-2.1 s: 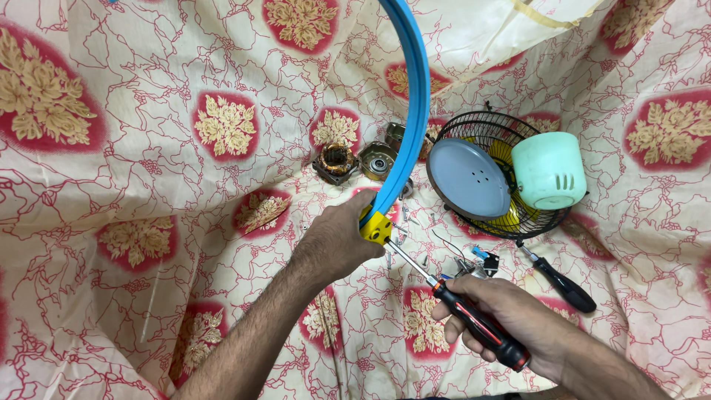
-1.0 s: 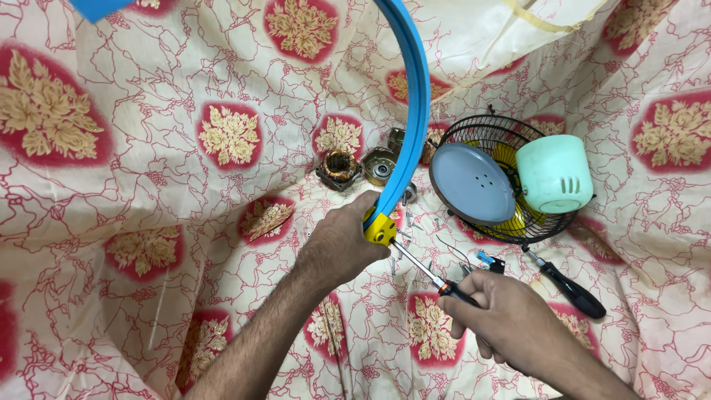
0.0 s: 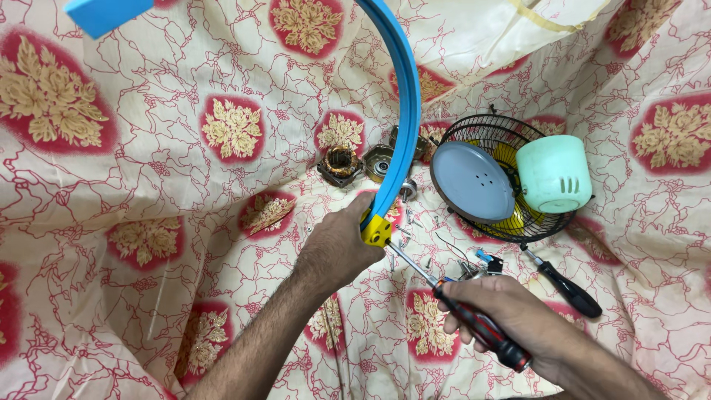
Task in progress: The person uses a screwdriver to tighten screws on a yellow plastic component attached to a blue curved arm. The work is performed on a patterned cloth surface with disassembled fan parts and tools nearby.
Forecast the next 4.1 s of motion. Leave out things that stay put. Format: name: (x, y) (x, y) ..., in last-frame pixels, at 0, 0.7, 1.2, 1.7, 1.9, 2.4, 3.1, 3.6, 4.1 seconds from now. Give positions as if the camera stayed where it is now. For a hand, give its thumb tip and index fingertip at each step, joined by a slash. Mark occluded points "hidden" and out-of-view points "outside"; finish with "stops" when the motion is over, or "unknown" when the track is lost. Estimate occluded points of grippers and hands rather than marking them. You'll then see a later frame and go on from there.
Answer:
blue curved arm with yellow bracket: (409, 87) (404, 90) (400, 80) (389, 80) (380, 78) (394, 82) (402, 92) (404, 95) (409, 96)
red and black screwdriver: (457, 306) (450, 302) (440, 298) (432, 275) (433, 272) (430, 275) (447, 302) (443, 309) (454, 307)
left hand: (380, 254)/(375, 201) (376, 258)/(370, 203) (375, 245)/(369, 183) (368, 239)/(358, 185) (365, 239)/(353, 199) (365, 249)/(354, 191) (372, 259)/(362, 204) (375, 263)/(363, 209) (381, 256)/(365, 221)
right hand: (445, 282)/(445, 311) (448, 279)/(437, 304) (425, 273)/(419, 312) (422, 280)/(432, 293) (421, 285)/(436, 286) (422, 278)/(436, 290) (451, 283)/(433, 308) (429, 296)/(431, 321) (442, 289)/(440, 320)

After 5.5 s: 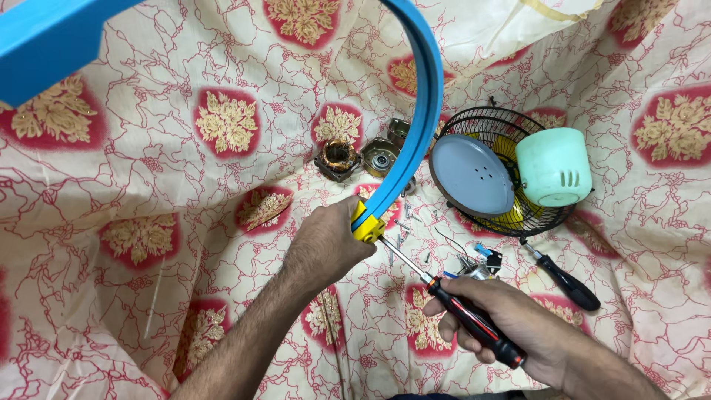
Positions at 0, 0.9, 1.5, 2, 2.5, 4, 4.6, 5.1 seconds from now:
blue curved arm with yellow bracket: (430, 76) (423, 71) (427, 68) (439, 63) (419, 60) (417, 55) (430, 73) (401, 72)
red and black screwdriver: (450, 301) (447, 301) (439, 299) (440, 286) (442, 281) (450, 284) (444, 294) (444, 286)
left hand: (372, 251)/(358, 225) (374, 252)/(361, 221) (372, 245)/(361, 212) (372, 240)/(359, 213) (370, 233)/(360, 198) (377, 231)/(362, 199) (374, 243)/(361, 214) (368, 241)/(355, 197)
right hand: (447, 277)/(436, 312) (448, 278)/(433, 312) (423, 292)/(443, 329) (425, 300)/(448, 310) (438, 267)/(437, 295) (458, 267)/(429, 294) (445, 275)/(439, 309) (455, 277)/(441, 291)

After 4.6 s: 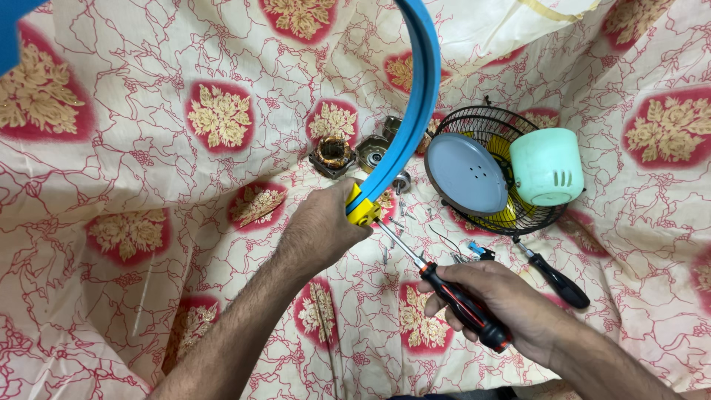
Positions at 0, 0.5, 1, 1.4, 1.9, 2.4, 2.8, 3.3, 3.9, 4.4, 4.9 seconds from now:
blue curved arm with yellow bracket: (428, 62) (398, 61) (420, 57) (414, 52) (419, 55) (403, 60) (403, 57) (409, 56) (405, 51) (425, 55) (413, 55)
red and black screwdriver: (440, 284) (439, 277) (441, 285) (445, 282) (444, 280) (443, 288) (443, 288) (443, 281) (447, 295) (443, 300) (441, 294)
left hand: (370, 235)/(357, 205) (364, 232)/(351, 189) (370, 238)/(353, 207) (372, 237)/(355, 210) (371, 237)/(355, 207) (370, 239)/(355, 212) (368, 243)/(351, 218) (369, 246)/(354, 216) (371, 247)/(355, 218) (369, 250)/(356, 223) (371, 255)/(357, 227)
right hand: (441, 265)/(434, 300) (451, 268)/(436, 282) (437, 277)/(437, 313) (444, 264)/(434, 293) (423, 277)/(438, 293) (446, 271)/(438, 300) (441, 266)/(432, 298) (428, 291)/(446, 290) (449, 276)/(439, 299) (435, 275)/(433, 310) (425, 303)/(454, 304)

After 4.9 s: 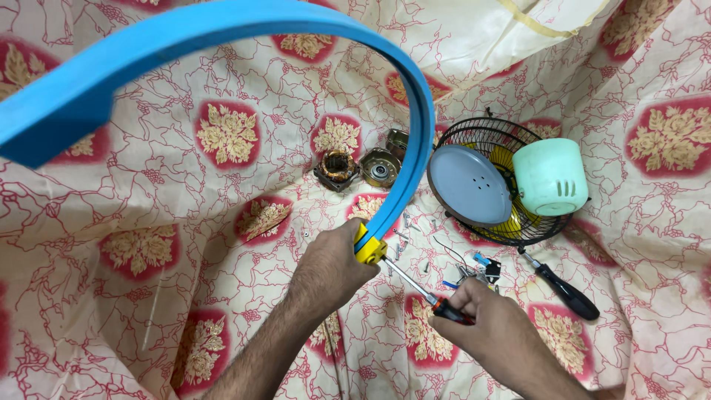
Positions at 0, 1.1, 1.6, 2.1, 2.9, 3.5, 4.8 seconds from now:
blue curved arm with yellow bracket: (416, 78) (397, 82) (399, 82) (394, 85) (406, 83) (411, 84) (403, 79)
red and black screwdriver: (446, 311) (451, 316) (452, 309) (448, 316) (441, 313) (446, 315) (435, 299)
right hand: (429, 320)/(458, 321) (450, 298)/(443, 327) (446, 297)/(458, 327) (441, 300)/(450, 340) (428, 322)/(451, 313) (437, 292)/(441, 322) (427, 304)/(437, 317)

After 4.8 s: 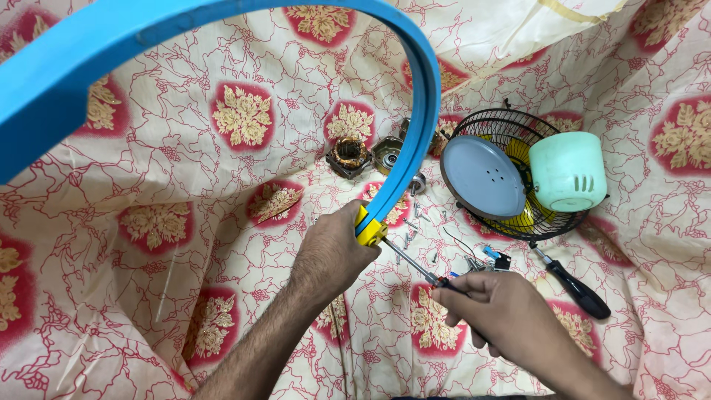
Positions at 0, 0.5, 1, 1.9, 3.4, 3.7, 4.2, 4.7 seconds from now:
blue curved arm with yellow bracket: (425, 67) (438, 64) (417, 67) (426, 66) (414, 73) (409, 76) (405, 83) (401, 85)
red and black screwdriver: (447, 290) (456, 307) (455, 301) (455, 289) (452, 291) (459, 304) (453, 295) (447, 312)
left hand: (377, 252)/(364, 228) (385, 249)/(370, 223) (384, 248)/(369, 222) (383, 240)/(366, 209) (383, 254)/(366, 228) (387, 254)/(369, 226) (383, 261)/(368, 233) (380, 267)/(365, 238)
right hand: (439, 295)/(448, 309) (462, 290)/(450, 318) (449, 276)/(439, 309) (438, 285)/(449, 309) (440, 303)/(467, 306) (454, 276)/(445, 313) (444, 306)/(466, 314) (440, 290)/(440, 320)

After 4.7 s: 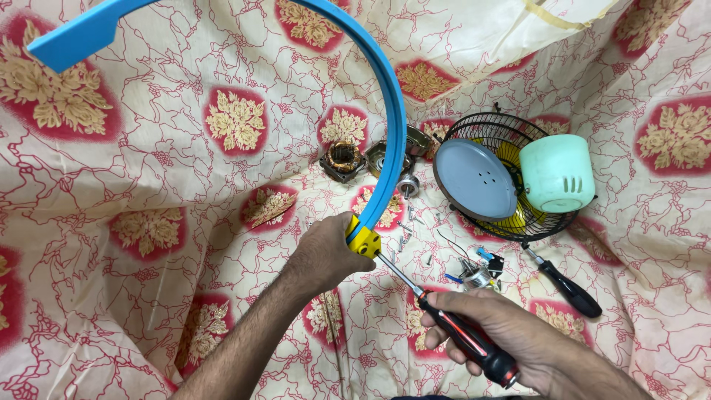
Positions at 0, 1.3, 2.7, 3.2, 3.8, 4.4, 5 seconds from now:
blue curved arm with yellow bracket: (390, 89) (375, 78) (351, 60) (350, 46) (360, 45) (370, 44) (373, 53)
red and black screwdriver: (440, 313) (439, 277) (421, 242) (426, 242) (427, 242) (425, 247) (421, 251)
left hand: (374, 270)/(359, 241) (370, 241)/(356, 211) (363, 224)/(344, 203) (360, 210)/(344, 186) (364, 207)/(345, 183) (360, 216)/(343, 187) (361, 222)/(344, 191)
right hand: (432, 291)/(433, 321) (444, 260)/(425, 290) (412, 254)/(432, 255) (417, 229)/(417, 251) (420, 223)/(417, 247) (419, 226)/(412, 252) (405, 255)/(423, 276)

